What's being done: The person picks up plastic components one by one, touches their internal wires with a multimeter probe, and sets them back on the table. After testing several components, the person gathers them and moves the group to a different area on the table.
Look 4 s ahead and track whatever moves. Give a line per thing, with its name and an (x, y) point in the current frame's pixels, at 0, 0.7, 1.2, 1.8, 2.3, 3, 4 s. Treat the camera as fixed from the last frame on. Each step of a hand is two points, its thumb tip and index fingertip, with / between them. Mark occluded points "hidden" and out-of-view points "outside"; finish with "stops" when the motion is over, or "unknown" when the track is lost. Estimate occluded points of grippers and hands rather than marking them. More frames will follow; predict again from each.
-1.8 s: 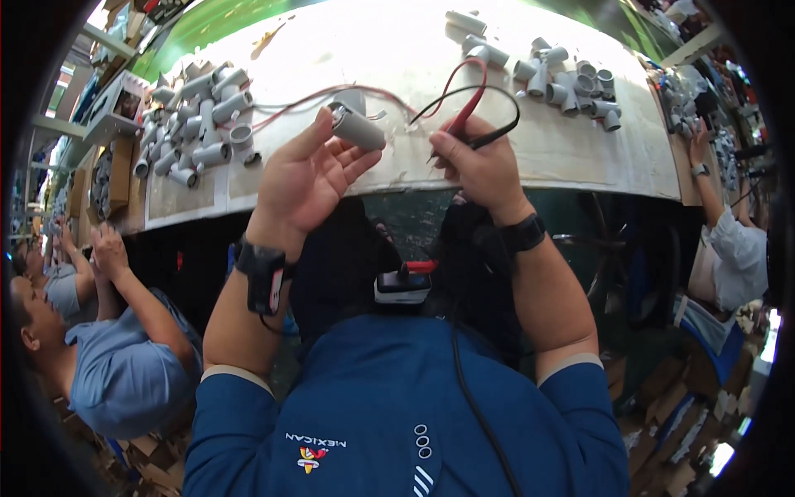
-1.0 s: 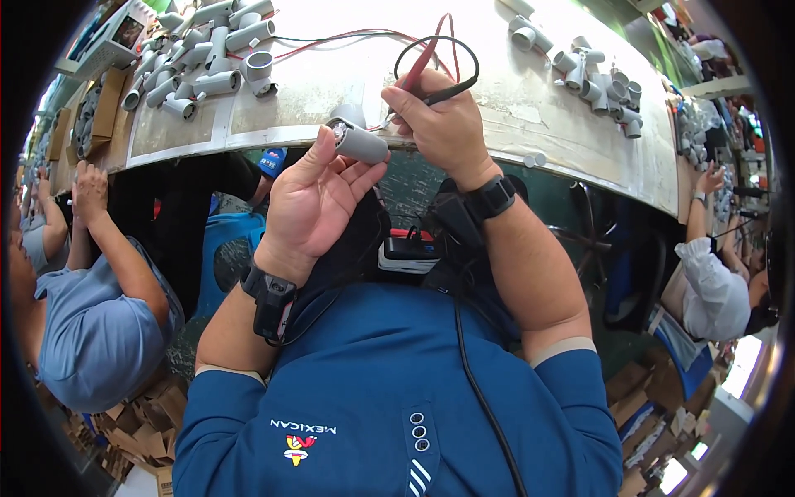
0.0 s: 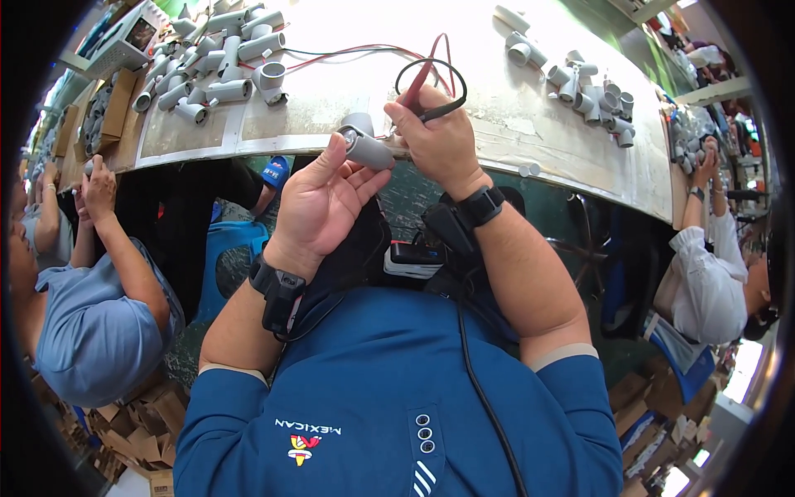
red and black multimeter probes: (417, 102) (423, 107) (425, 107) (429, 107) (482, 121) (488, 121) (394, 102)
gray plastic T-shaped component: (366, 148) (367, 145) (366, 145) (150, 128) (159, 122) stops
gray plastic T-shaped component: (525, 51) (525, 51) (525, 51) (525, 51) (525, 51) (449, 22) (352, 174)
left hand: (329, 135)/(366, 135) (335, 137)/(373, 140) (335, 138)/(373, 141) (162, 119)/(142, 128) (482, 58)/(494, 33) (467, 53)/(450, 24) (366, 177)/(362, 151)
right hand: (387, 108)/(398, 109) (394, 110)/(400, 111) (397, 110)/(402, 110) (398, 107)/(400, 110) (459, 126)/(461, 126) (463, 124)/(463, 126) (366, 109)/(371, 108)

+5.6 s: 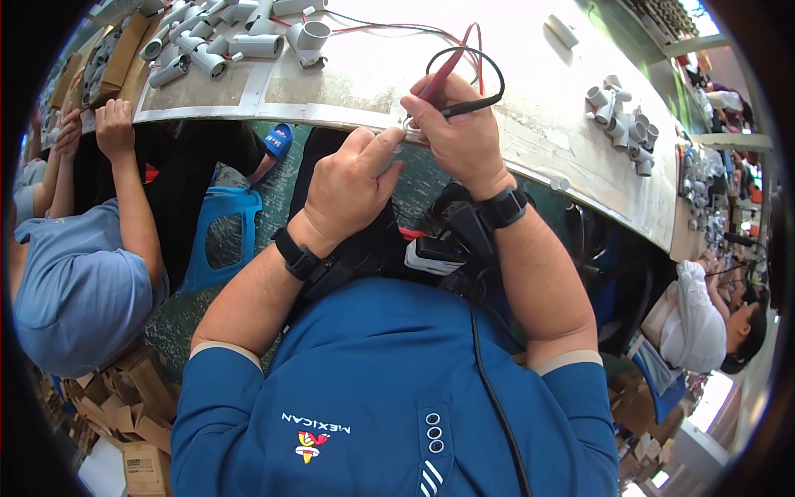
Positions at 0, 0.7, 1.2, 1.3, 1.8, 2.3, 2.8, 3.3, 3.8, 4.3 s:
red and black multimeter probes: (439, 97) (440, 98) (435, 92) (432, 91) (441, 102) (445, 104) (439, 99) (441, 94) (435, 99) (484, 93)
gray plastic T-shaped component: hidden (388, 157) (383, 153) (381, 153) (389, 145) (389, 145) (389, 145) (387, 145) (387, 151) (370, 125)
right hand: (406, 100)/(413, 94) (406, 103)/(413, 97) (401, 99)/(410, 93) (401, 101)/(410, 96) (410, 107)/(417, 104) (413, 108)/(419, 107) (407, 104)/(415, 104) (408, 102)/(416, 103) (405, 108)/(411, 108) (455, 93)/(457, 103)

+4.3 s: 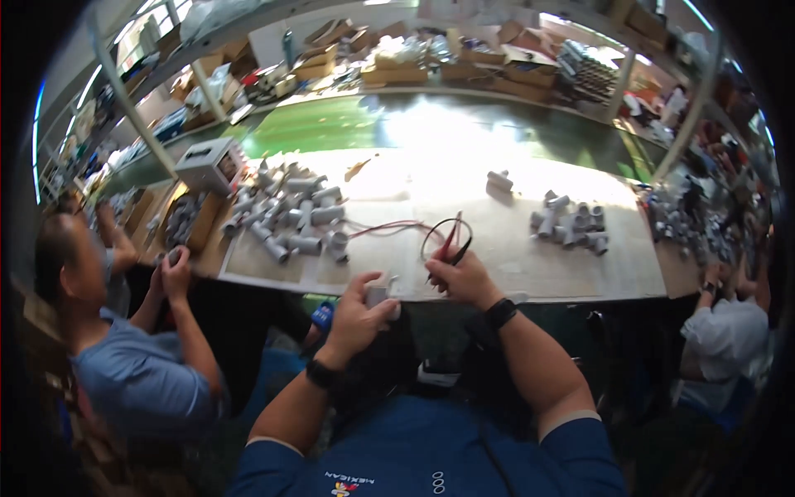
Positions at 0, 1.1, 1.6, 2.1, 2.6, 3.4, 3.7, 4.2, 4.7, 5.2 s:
red and black multimeter probes: (447, 257) (504, 264) (498, 271) (493, 271) (495, 267) (513, 259) (521, 266) (510, 269) (504, 249) (447, 256)
gray plastic T-shaped component: (379, 296) (556, 54) outside hidden hidden hidden hidden hidden hidden hidden
gray plastic T-shaped component: (499, 181) (499, 181) (499, 181) (499, 181) (499, 181) (499, 181) (499, 181) (483, 182) (423, 276) (418, 293)
left hand: (392, 299)/(385, 277) (560, 75)/(561, 50) outside outside unknown
right hand: (428, 264)/(432, 270) (494, 273)/(496, 276) (490, 283)/(489, 286) (485, 280)/(488, 281) (487, 278)/(490, 278) (500, 265)/(506, 264) (506, 269)/(511, 271) (500, 271)/(507, 271) (484, 249)/(483, 254) (426, 262)/(429, 266)

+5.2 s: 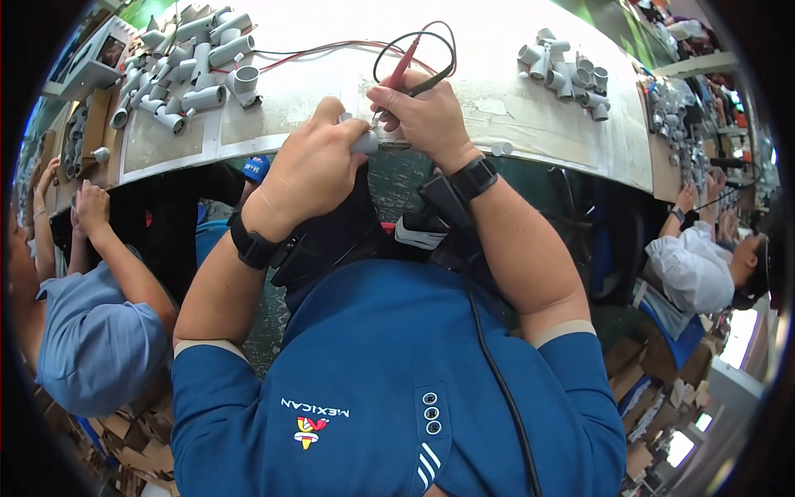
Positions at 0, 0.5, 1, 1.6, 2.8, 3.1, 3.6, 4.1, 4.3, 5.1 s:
red and black multimeter probes: (402, 82) (407, 83) (410, 90) (402, 91) (420, 90) (473, 94) (473, 104) (465, 112) (467, 114) (438, 88)
gray plastic T-shaped component: (360, 137) (366, 135) (373, 135) (369, 132) (370, 132) (154, 114) (140, 129) stops
gray plastic T-shaped component: (539, 63) (539, 63) (539, 63) (539, 63) (539, 63) (539, 63) (539, 63) (527, 64) (501, 47) (338, 142)
left hand: (356, 155)/(363, 128) (361, 154)/(366, 128) (369, 157)/(374, 129) (367, 151)/(371, 127) (367, 153)/(366, 130) (171, 107)/(152, 106) (305, 8)/outside (518, 67)/(535, 62) (487, 61)/(499, 44) (352, 134)/(342, 121)
right hand: (372, 90)/(376, 95) (377, 91)/(384, 95) (380, 98)/(388, 97) (377, 98)/(384, 96) (393, 92)/(395, 95) (447, 86)/(444, 88) (450, 107)/(453, 110) (443, 122)/(449, 123) (445, 122)/(450, 123) (410, 88)/(408, 93)

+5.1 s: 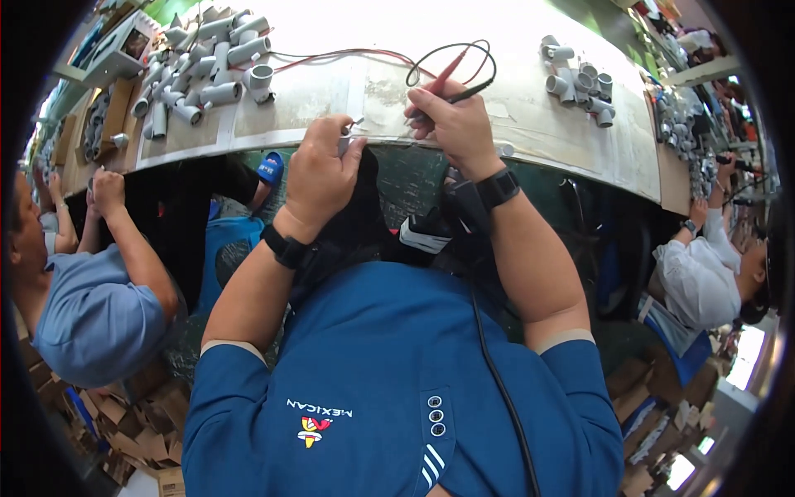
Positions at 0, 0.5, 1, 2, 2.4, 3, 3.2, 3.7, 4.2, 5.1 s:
red and black multimeter probes: (442, 91) (400, 99) (396, 105) (394, 111) (404, 120) (398, 114) (398, 111) (396, 106) (468, 106) (488, 104)
gray plastic T-shaped component: (344, 139) (349, 151) (349, 151) (352, 148) (364, 154) (358, 149) (358, 147) (354, 147) (160, 50) hidden
left hand: (358, 132)/(349, 120) (368, 156)/(365, 143) (369, 156)/(368, 142) (368, 158)/(373, 142) (374, 163)/(379, 145) (372, 159)/(375, 140) (371, 159)/(376, 141) (366, 156)/(370, 138) (175, 42)/(163, 49) outside
right hand: (415, 90)/(413, 96) (373, 105)/(378, 110) (369, 112)/(378, 114) (369, 123)/(377, 121) (376, 125)/(383, 126) (373, 123)/(381, 123) (374, 121)/(382, 122) (377, 115)/(382, 117) (440, 116)/(447, 124) (458, 108)/(461, 117)

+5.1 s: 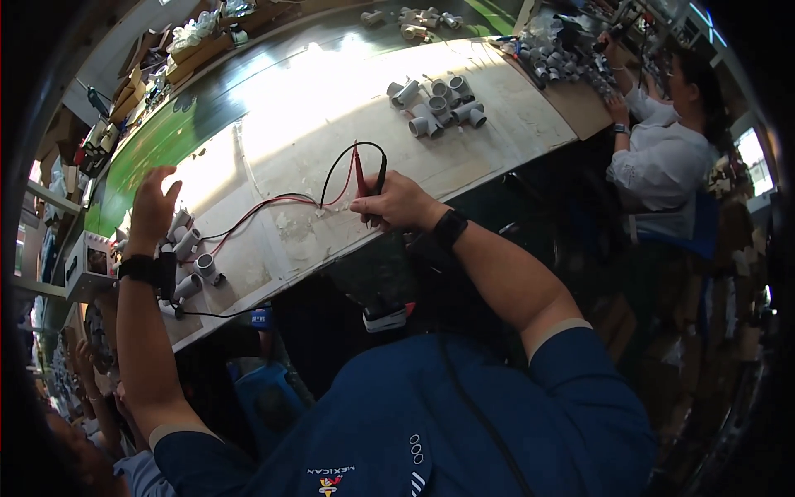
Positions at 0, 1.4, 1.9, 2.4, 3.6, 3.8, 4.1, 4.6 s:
red and black multimeter probes: (368, 189) (419, 172) stops
gray plastic T-shaped component: hidden (326, 32) (326, 32) (326, 32) (323, 48) (312, 48) (297, 75) (282, 133)
gray plastic T-shaped component: hidden hidden hidden hidden (339, 39) (326, 34) (319, 64) (306, 129)
gray plastic T-shaped component: hidden hidden hidden hidden (315, 36) (315, 36) (298, 64) (284, 118)
left hand: (175, 186)/(169, 174) (321, 224)/(306, 204) (291, 150)/(273, 129) (297, 158)/(274, 133) (311, 48)/(303, 37) (305, 61)/(305, 66) (288, 75)/(292, 59) (282, 137)/(280, 118)
right hand: (352, 205)/(360, 208) (437, 166)/(450, 157) (364, 55)/(368, 36) (347, 50)/(336, 41) (338, 47)/(351, 28) (321, 38)/(329, 34) (324, 69)/(320, 61) (327, 130)/(303, 122)

